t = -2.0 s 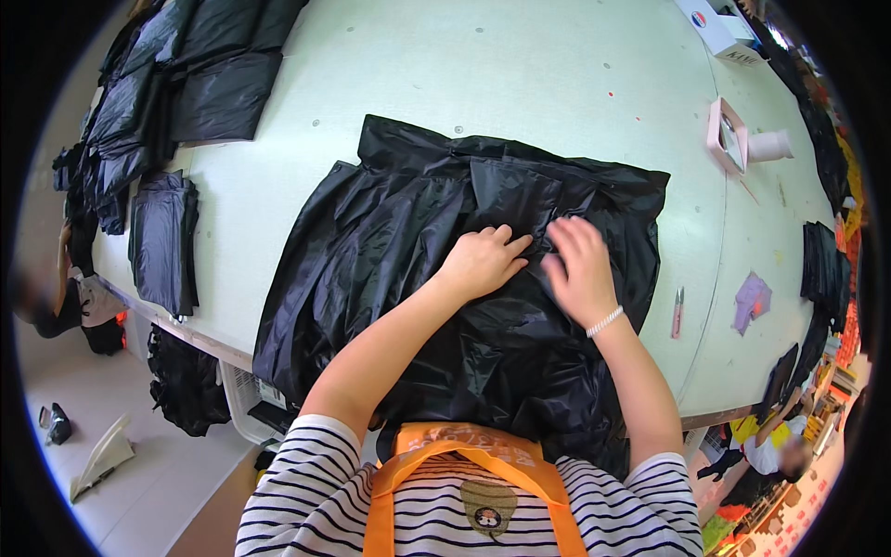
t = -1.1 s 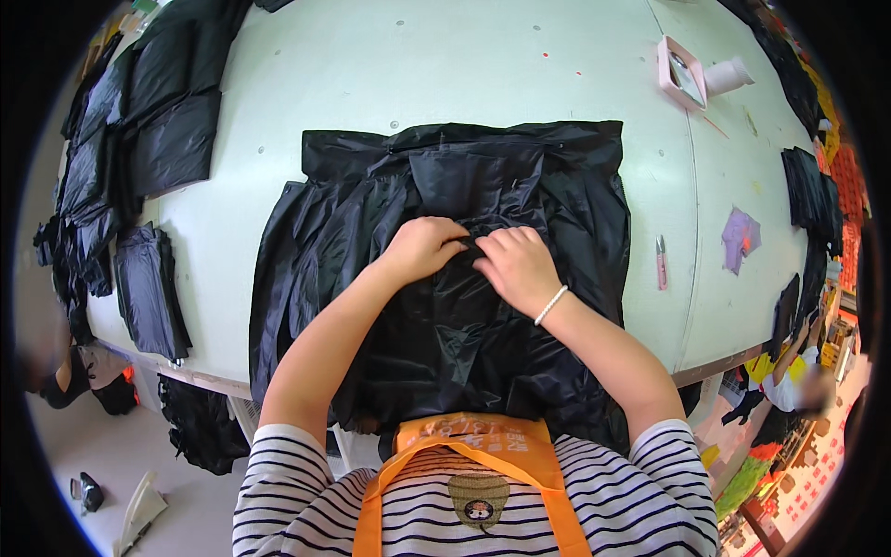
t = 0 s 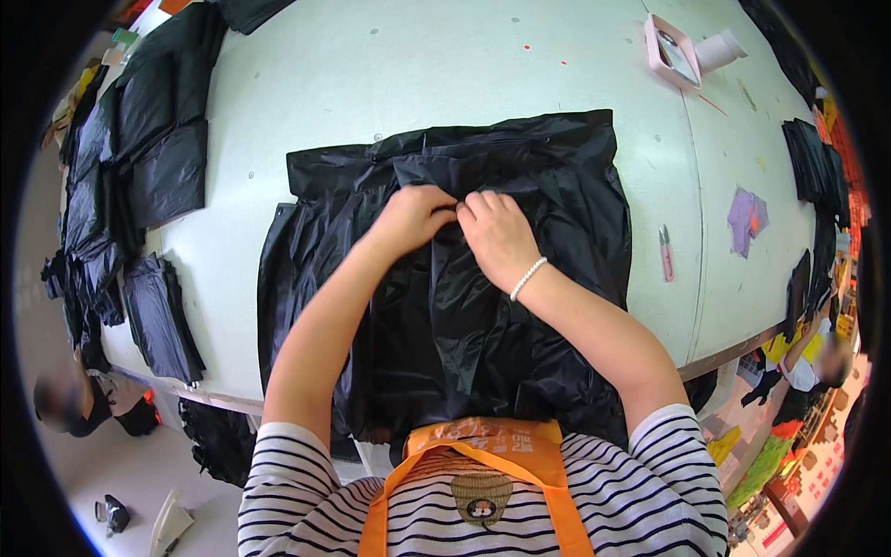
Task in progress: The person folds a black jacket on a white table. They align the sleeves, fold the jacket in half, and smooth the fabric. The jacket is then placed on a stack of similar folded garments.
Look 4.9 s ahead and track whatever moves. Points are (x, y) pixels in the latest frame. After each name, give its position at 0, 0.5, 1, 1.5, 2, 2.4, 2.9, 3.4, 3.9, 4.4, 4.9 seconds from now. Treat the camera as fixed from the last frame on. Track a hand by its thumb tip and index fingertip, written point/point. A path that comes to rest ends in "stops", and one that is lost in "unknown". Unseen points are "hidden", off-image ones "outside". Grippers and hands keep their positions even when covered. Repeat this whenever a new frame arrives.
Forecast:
black jacket: (448, 276) (447, 274) (444, 272) (447, 268) (447, 268) (460, 273) (485, 261) (494, 259) (495, 261) (489, 268) (483, 273)
left hand: (449, 215)/(451, 202) (445, 202)/(447, 185) (443, 166)/(439, 160) (400, 130)/(397, 125) (456, 153)/(462, 128) (507, 160)/(499, 121) (522, 157)/(524, 121) (546, 144)/(535, 130) (547, 132)/(528, 137) (493, 130)/(480, 134) (478, 142)/(469, 149)
right hand: (469, 224)/(467, 215) (469, 193)/(466, 187) (465, 171)/(464, 161) (470, 174)/(467, 158) (466, 126)/(476, 113) (523, 147)/(522, 110) (547, 143)/(553, 122) (555, 136)/(557, 127) (557, 138)/(557, 134) (569, 139)/(574, 138) (579, 149)/(574, 142)

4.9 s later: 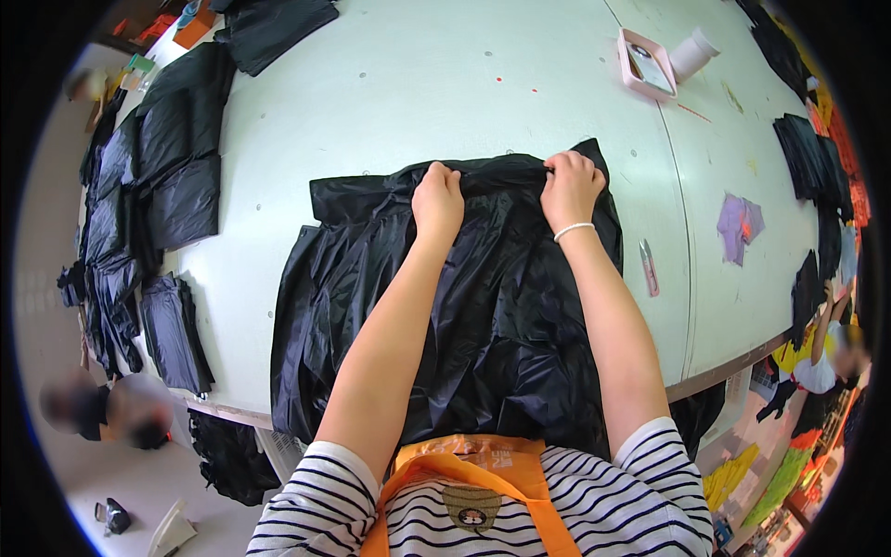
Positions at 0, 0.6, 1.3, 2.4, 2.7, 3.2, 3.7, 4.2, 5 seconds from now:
black jacket: (466, 295) (450, 300) (458, 296) (460, 296) (450, 300) (441, 303) (427, 302) (412, 300) (367, 363)
pink thread snips: (649, 269) (649, 269) (649, 269) (649, 269) (649, 269) (655, 253) (412, 194) (401, 193) (295, 240)
left hand: (457, 174)/(450, 180) (442, 198)/(431, 177) (451, 190)/(455, 176) (384, 187)/(372, 191) (350, 192)/(301, 185) (406, 188)/(405, 172) (404, 187)/(404, 185) (395, 198)/(394, 198) (315, 294)/(311, 259)
right hand: (553, 172)/(547, 166) (480, 181)/(482, 173) (482, 185)/(487, 178) (486, 182)/(493, 177) (571, 188)/(582, 166) (651, 247)/(658, 242) (428, 200)/(435, 190) (424, 195)/(428, 190) (335, 218)/(348, 217)

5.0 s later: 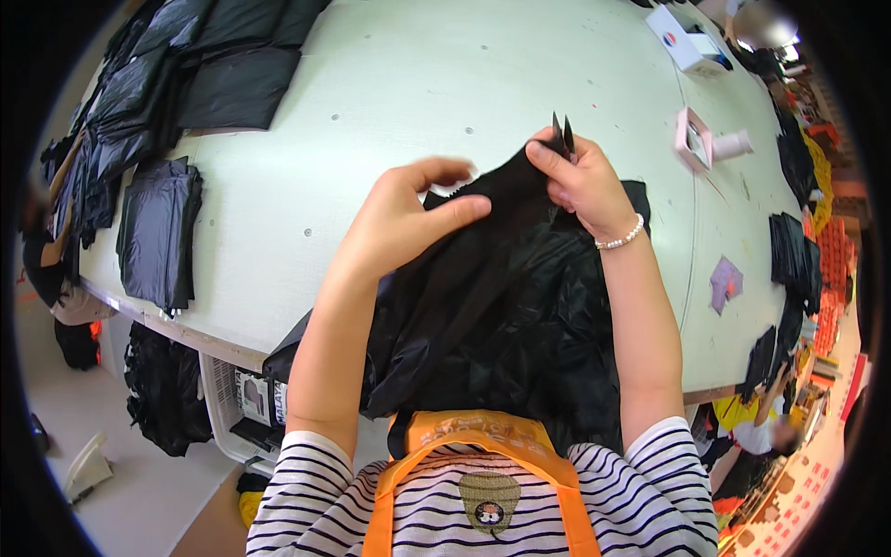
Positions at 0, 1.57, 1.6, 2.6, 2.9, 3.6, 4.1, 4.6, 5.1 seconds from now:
black jacket: (494, 292) (534, 397) (535, 397) (517, 400) (516, 404) (523, 406) (520, 408) stops
pink thread snips: (564, 142) (598, 382) (599, 381) (574, 408) (610, 420) (604, 417) (603, 405) (582, 410) (619, 443)
left hand: (476, 204)/(465, 173) (524, 338)/(535, 323) (526, 341)/(537, 325) (518, 341)/(521, 327) (522, 344)/(522, 334) (525, 343)/(525, 326) (532, 344)/(533, 330) (527, 337)/(531, 321) (532, 346)/(532, 331)
right hand: (525, 147)/(532, 153) (557, 335)/(568, 330) (551, 338)/(564, 335) (546, 362)/(565, 352) (556, 364)/(577, 346) (566, 356)/(570, 351) (574, 342)/(579, 342) (546, 353)/(573, 343) (567, 368)/(591, 341)

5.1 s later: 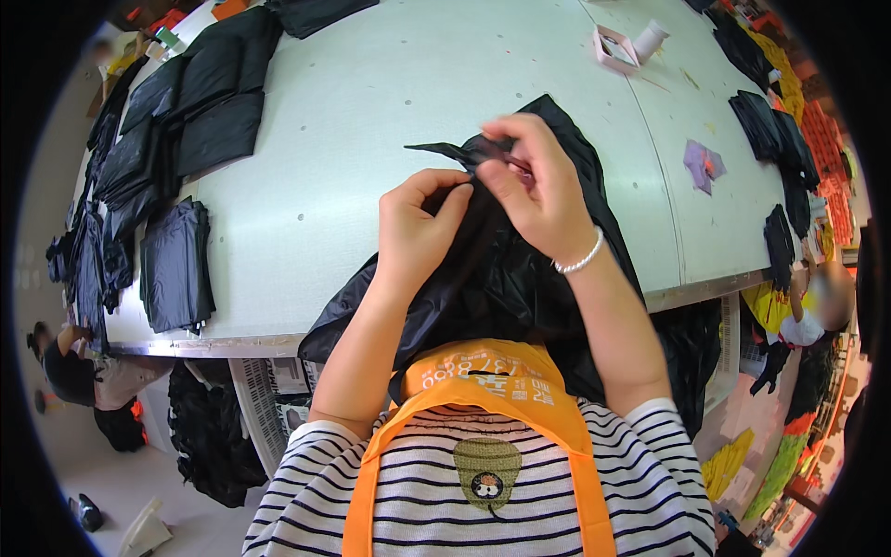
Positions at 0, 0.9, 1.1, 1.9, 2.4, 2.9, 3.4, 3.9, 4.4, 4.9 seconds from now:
black jacket: (483, 265) (492, 267) (493, 270) (511, 254) (522, 245) (515, 220) (548, 199) (570, 210) (534, 235) (542, 232)
pink thread snips: (511, 160) (520, 213) (509, 222) (506, 223) (502, 213) (593, 138) (590, 149) (613, 180) (603, 248) (582, 267)
left hand: (465, 191)/(462, 181) (478, 236)/(478, 232) (474, 239)/(471, 236) (471, 231)/(469, 230) (470, 228)/(474, 226) (353, 207)/(343, 210) (533, 115)/(536, 84) (558, 169)/(571, 152) (565, 224)/(574, 217) (567, 256)/(577, 248)
right hand: (478, 170)/(489, 144) (495, 223)/(505, 221) (506, 235)/(510, 223) (503, 234)/(505, 220) (503, 221)/(504, 210) (576, 137)/(587, 134) (574, 154)/(564, 122) (592, 172)/(596, 159) (589, 255)/(590, 239) (587, 271)/(583, 274)

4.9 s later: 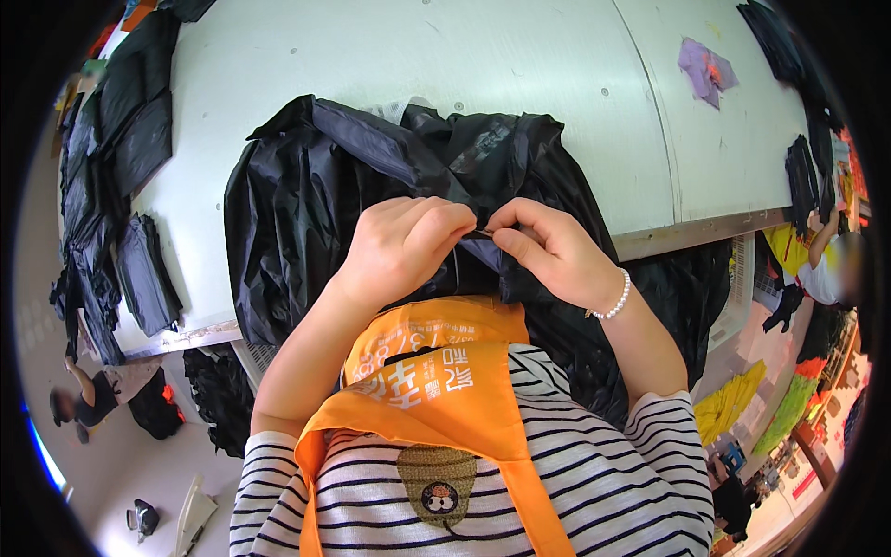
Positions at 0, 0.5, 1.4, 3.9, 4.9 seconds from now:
black jacket: (418, 195) (418, 201) (396, 208) (249, 144) (306, 158)
pink thread snips: (493, 233) (485, 248) (524, 235) hidden (464, 84)
left hand: (459, 224)/(462, 217) (457, 246)/(460, 237) (301, 356)/(303, 359) unknown
right hand: (498, 240)/(497, 239) (488, 251)/(493, 258) (510, 263)/(501, 206) unknown

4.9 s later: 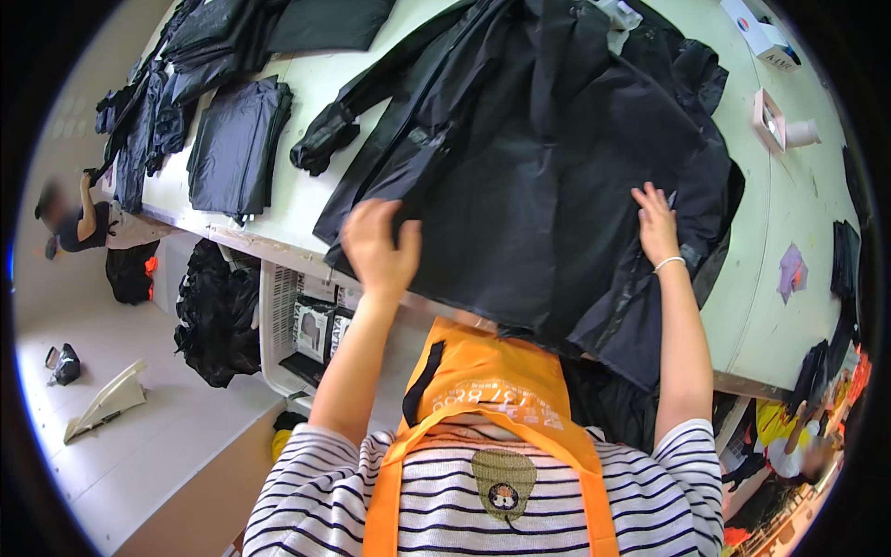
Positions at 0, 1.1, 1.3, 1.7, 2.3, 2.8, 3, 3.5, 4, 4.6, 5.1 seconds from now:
black jacket: (543, 174) (580, 242) (578, 254) (581, 261) (606, 273) (583, 241) (567, 200) (539, 183) (474, 183) (488, 190) (483, 188)
pink thread snips: (670, 202) (606, 307) (599, 326) (600, 341) (600, 365) (608, 341) (605, 332) (486, 262) (407, 221) (409, 246) (415, 221)
left hand: (408, 224)/(387, 208) (475, 349)/(491, 343) (447, 343)/(462, 338) (551, 371)/(556, 374) (578, 361)/(579, 359) (575, 361)/(575, 363) (467, 276)/(463, 270) (359, 196)/(353, 183) (355, 183)/(377, 180) (388, 188)/(390, 208) (390, 199)/(401, 201)
right hand: (643, 211)/(634, 192) (591, 287)/(583, 307) (577, 309)/(596, 333) (578, 314)/(583, 333) (594, 371)/(607, 361) (586, 340)/(600, 310) (599, 332)/(606, 309) (470, 255)/(477, 230) (388, 220)/(392, 216) (393, 230)/(397, 214) (404, 212)/(410, 206)

